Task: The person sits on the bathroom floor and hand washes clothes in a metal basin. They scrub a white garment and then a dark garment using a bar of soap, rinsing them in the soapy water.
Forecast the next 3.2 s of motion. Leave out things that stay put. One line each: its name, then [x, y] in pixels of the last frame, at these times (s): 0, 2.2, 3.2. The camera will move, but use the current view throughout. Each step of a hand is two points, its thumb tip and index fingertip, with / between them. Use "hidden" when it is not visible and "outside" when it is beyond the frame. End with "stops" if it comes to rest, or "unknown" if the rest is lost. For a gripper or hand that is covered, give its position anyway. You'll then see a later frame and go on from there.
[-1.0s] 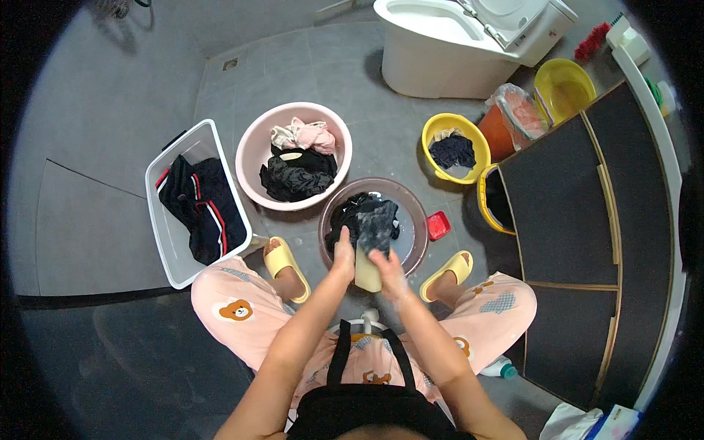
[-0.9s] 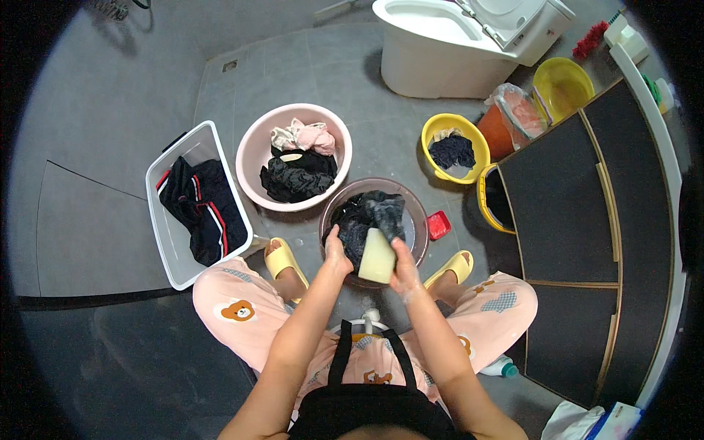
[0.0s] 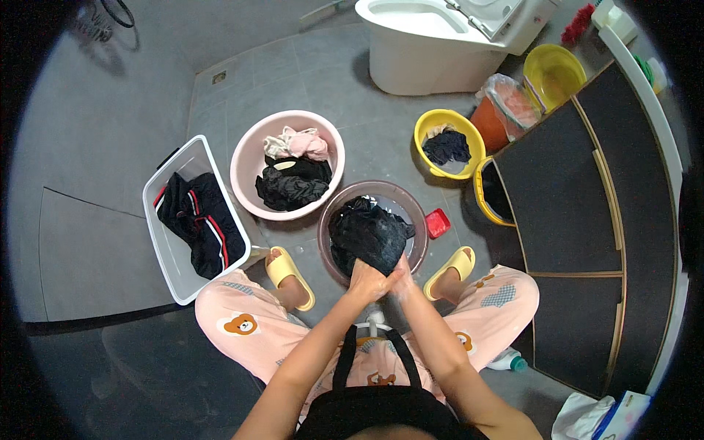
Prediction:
pale yellow soap bar: hidden [383, 253] [339, 238]
left hand: [401, 272]/[392, 249] [350, 234]/[361, 238] [351, 236]/[350, 235]
right hand: [402, 239]/[379, 235] [382, 246]/[380, 242] [395, 242]/[395, 233]

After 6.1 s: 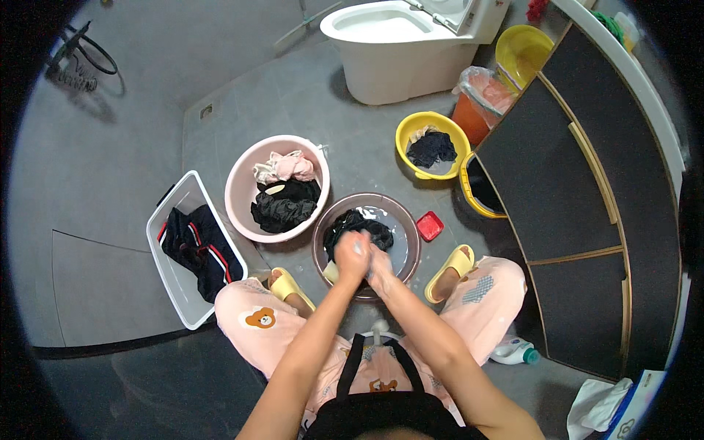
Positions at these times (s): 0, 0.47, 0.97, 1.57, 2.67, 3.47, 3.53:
left hand: [369, 236]/[363, 244] [372, 243]/[372, 250] [357, 238]/[363, 246] [382, 251]/[376, 257] [361, 248]/[364, 229] [366, 236]/[367, 246] [357, 231]/[361, 240]
right hand: [369, 241]/[360, 246] [379, 244]/[376, 249] [379, 234]/[372, 241] [378, 239]/[369, 245] [389, 238]/[385, 237] [374, 240]/[366, 245] [373, 241]/[363, 245]

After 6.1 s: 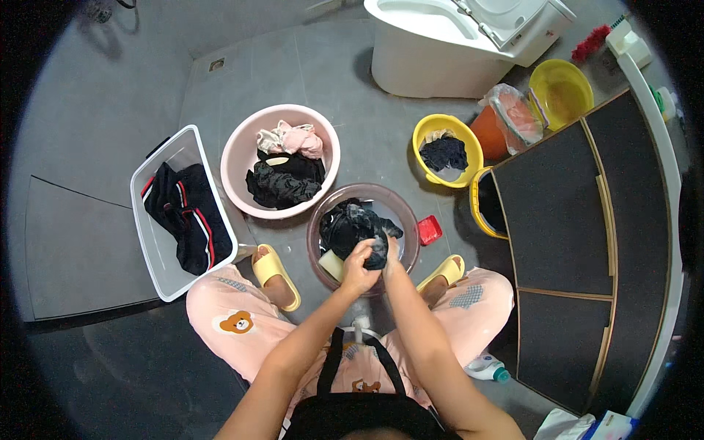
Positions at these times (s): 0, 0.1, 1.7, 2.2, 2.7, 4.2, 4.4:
left hand: [377, 258]/[376, 248] [385, 265]/[377, 256] [366, 233]/[361, 242] [366, 234]/[363, 239] [370, 248]/[369, 236] [384, 279]/[387, 279] [379, 251]/[372, 253]
right hand: [382, 228]/[377, 231] [380, 226]/[373, 231] [375, 239]/[363, 243] [378, 238]/[365, 239] [384, 228]/[371, 229] [380, 226]/[370, 233] [376, 235]/[365, 240]

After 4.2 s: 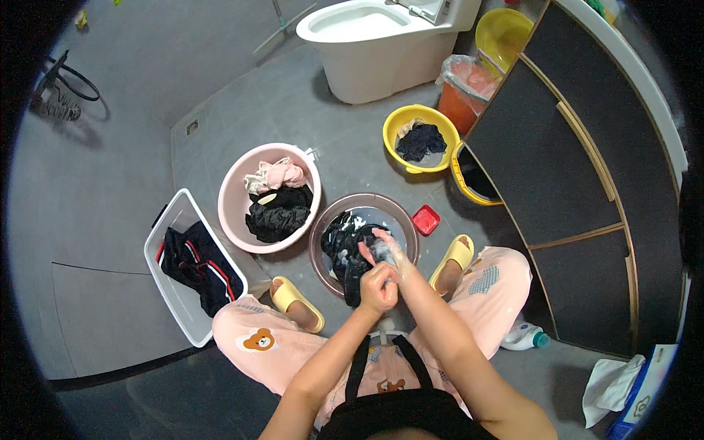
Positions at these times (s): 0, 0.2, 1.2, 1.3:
left hand: [387, 277]/[389, 277] [376, 252]/[370, 255] [334, 223]/[328, 220] [337, 222]/[329, 225]

